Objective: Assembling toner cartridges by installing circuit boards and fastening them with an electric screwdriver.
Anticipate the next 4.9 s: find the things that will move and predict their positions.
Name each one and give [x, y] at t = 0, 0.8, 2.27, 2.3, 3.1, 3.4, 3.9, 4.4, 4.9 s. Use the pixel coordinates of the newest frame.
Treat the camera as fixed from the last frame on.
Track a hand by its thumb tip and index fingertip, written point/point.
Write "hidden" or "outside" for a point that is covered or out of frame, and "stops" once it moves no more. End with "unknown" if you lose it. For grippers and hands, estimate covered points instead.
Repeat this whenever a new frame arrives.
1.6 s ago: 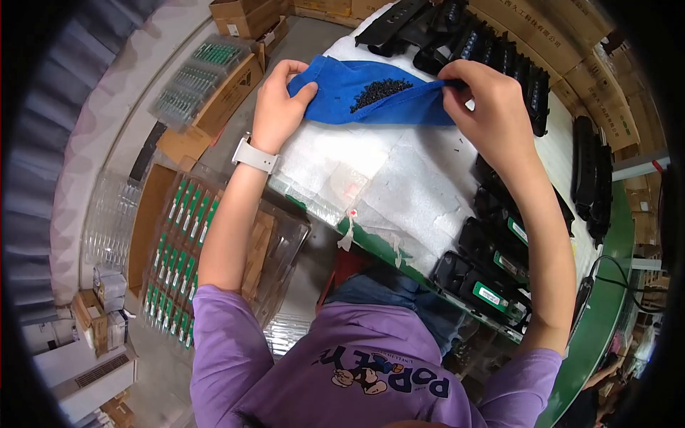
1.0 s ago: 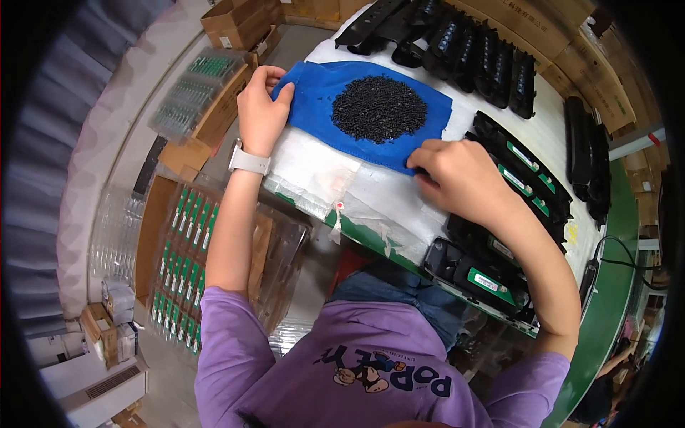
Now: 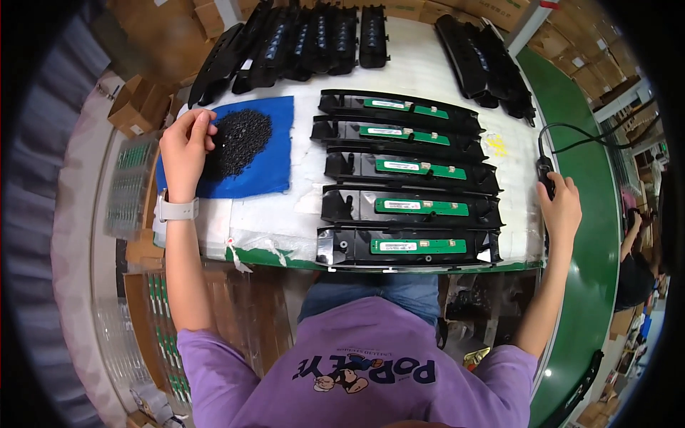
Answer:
black electric screwdriver: [547, 178] [557, 84] [493, 42] [497, 41] [465, 27] [475, 30] [503, 47] [517, 54] [518, 54]
left hand: [206, 115]/[212, 117] [381, 75]/[392, 86] [404, 104]/[392, 102] [403, 101]/[388, 95] [400, 107]/[384, 115] [392, 81]/[389, 101] [388, 72]/[415, 86] [410, 93]/[420, 104] [402, 88]/[411, 98]
right hand: [544, 187]/[554, 175] [604, 66]/[561, 31] [536, 22]/[513, 10] [538, 29]/[521, 19] [443, 33]/[422, 31] [439, 34]/[435, 39] [543, 44]/[487, 10] [578, 48]/[534, 8] [575, 39]/[532, 8]

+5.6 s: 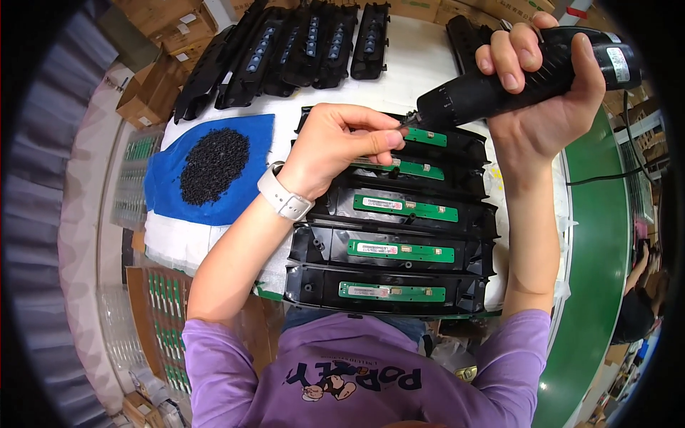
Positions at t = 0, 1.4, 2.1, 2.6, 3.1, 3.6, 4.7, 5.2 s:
black electric screwdriver: [521, 78] [450, 46] [479, 94] [512, 94] [511, 100] [517, 90] [510, 71] [534, 102]
left hand: [396, 133]/[401, 130] [326, 107]/[347, 113] [342, 115]/[387, 131] [365, 139]/[378, 150] [369, 148]/[382, 145] [378, 149]/[388, 141] [349, 128]/[360, 145] [372, 151]/[374, 162]
right hand: [588, 52]/[538, 19] [405, 54]/[398, 43] [572, 99]/[485, 30] [614, 105]/[551, 30] [615, 119]/[543, 30] [590, 61]/[538, 20] [479, 58]/[473, 63] [603, 78]/[540, 28]

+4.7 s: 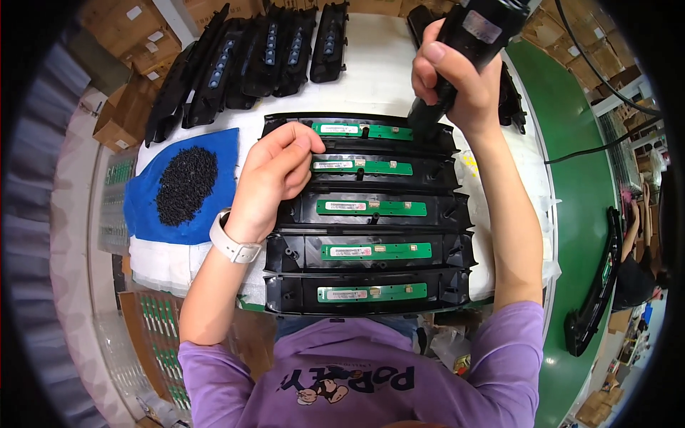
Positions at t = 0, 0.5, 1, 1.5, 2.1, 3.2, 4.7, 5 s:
black electric screwdriver: [466, 53] [492, 83] [475, 104] [464, 104] [333, 25] [423, 49] [445, 79] [434, 84]
left hand: [307, 135]/[320, 151] [332, 155]/[335, 165] [354, 182]/[350, 173] [357, 173]/[354, 169] [176, 193]/[163, 189] [285, 143]/[296, 134] [350, 194]/[344, 161] [349, 187]/[347, 160]
right hand: [430, 45]/[426, 51] [568, 47]/[489, 2] [572, 66]/[484, 13] [549, 44]/[482, 18] [282, 23]/[288, 12] outside [420, 49]/[402, 42] [387, 82]/[385, 74]

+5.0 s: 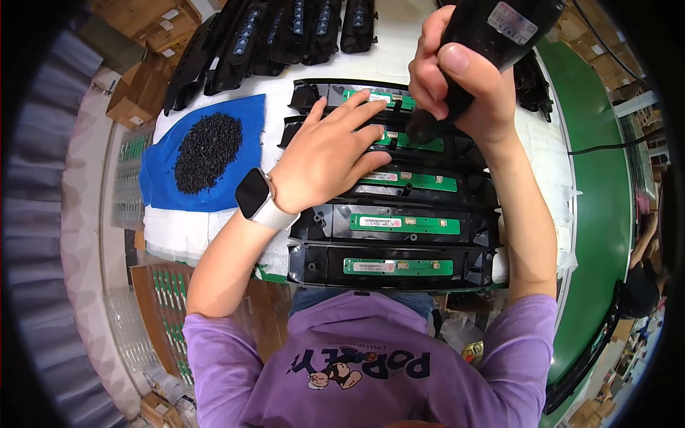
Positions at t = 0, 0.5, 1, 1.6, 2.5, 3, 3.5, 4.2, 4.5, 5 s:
black electric screwdriver: [479, 56] [493, 61] [525, 70] [517, 66] [506, 83] [481, 88] [457, 70] [423, 63] [469, 70] [499, 90]
left hand: [380, 157]/[379, 131] [356, 140]/[352, 120] [191, 161]/[184, 164] [223, 123]/[233, 121] [367, 142]/[367, 144] [372, 174]/[360, 162] [345, 126]/[345, 122] [334, 111]/[346, 113] [338, 114]/[343, 106] [360, 145]/[364, 134]
right hand: [436, 47]/[430, 42] [478, 52]/[433, 26] [553, 54]/[482, 13] [547, 39]/[471, 6] unknown

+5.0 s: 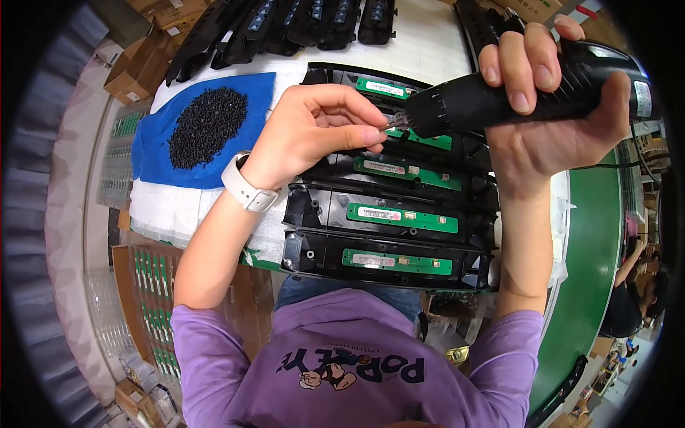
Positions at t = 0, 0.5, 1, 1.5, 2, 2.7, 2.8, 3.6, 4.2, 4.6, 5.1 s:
black electric screwdriver: [527, 92] [470, 35] [393, 15] [365, 14] [393, 16] [564, 87] [561, 88] [560, 91] [547, 80] [541, 80] [561, 110]
left hand: [374, 132]/[378, 122] [271, 109]/[259, 88] [201, 112]/[197, 114] [210, 97]/[220, 101] [280, 82]/[299, 91] [374, 110]/[386, 114] [376, 112]/[387, 116] [350, 123]/[359, 116] [321, 99]/[331, 99] [326, 96]/[338, 99] [345, 106]/[357, 105]
right hand: [631, 108]/[569, 27] [521, 22]/outside [365, 10]/outside [298, 37]/[319, 21] [318, 34]/[330, 25] unknown

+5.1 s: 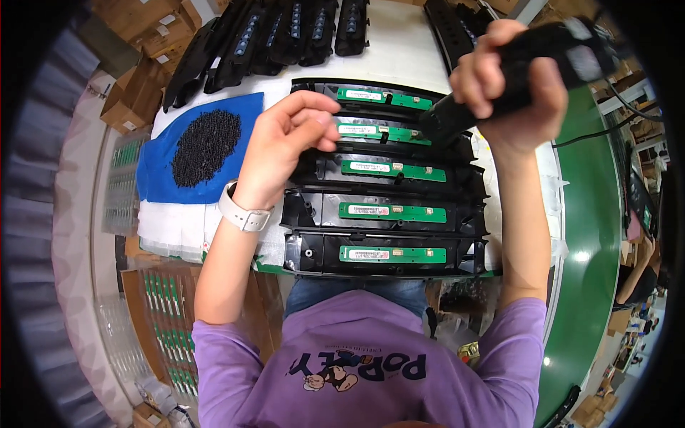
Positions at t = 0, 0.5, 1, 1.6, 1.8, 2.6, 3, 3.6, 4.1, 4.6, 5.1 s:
black electric screwdriver: [514, 80] [511, 116] [509, 129] [508, 131] [524, 105] [503, 98] [491, 101] [515, 128] [491, 136] [489, 96] [520, 82]
left hand: [327, 114]/[338, 112] [377, 160]/[385, 155] [372, 150]/[374, 150] [370, 173]/[376, 152] [379, 188]/[390, 135] [374, 187]/[377, 167] [370, 180]/[377, 166] [353, 163]/[362, 145] [206, 130]/[200, 128] [226, 95]/[238, 93] [354, 102]/[367, 111]
right hand: [559, 72]/[487, 34] [604, 107]/[548, 53] [611, 133]/[559, 71] [615, 129]/[560, 65] [578, 76]/[513, 58] [524, 91]/[455, 61] [494, 105]/[447, 88] [560, 145]/[486, 81] [507, 170]/[455, 96] [566, 78]/[477, 31] [644, 136]/[560, 5]

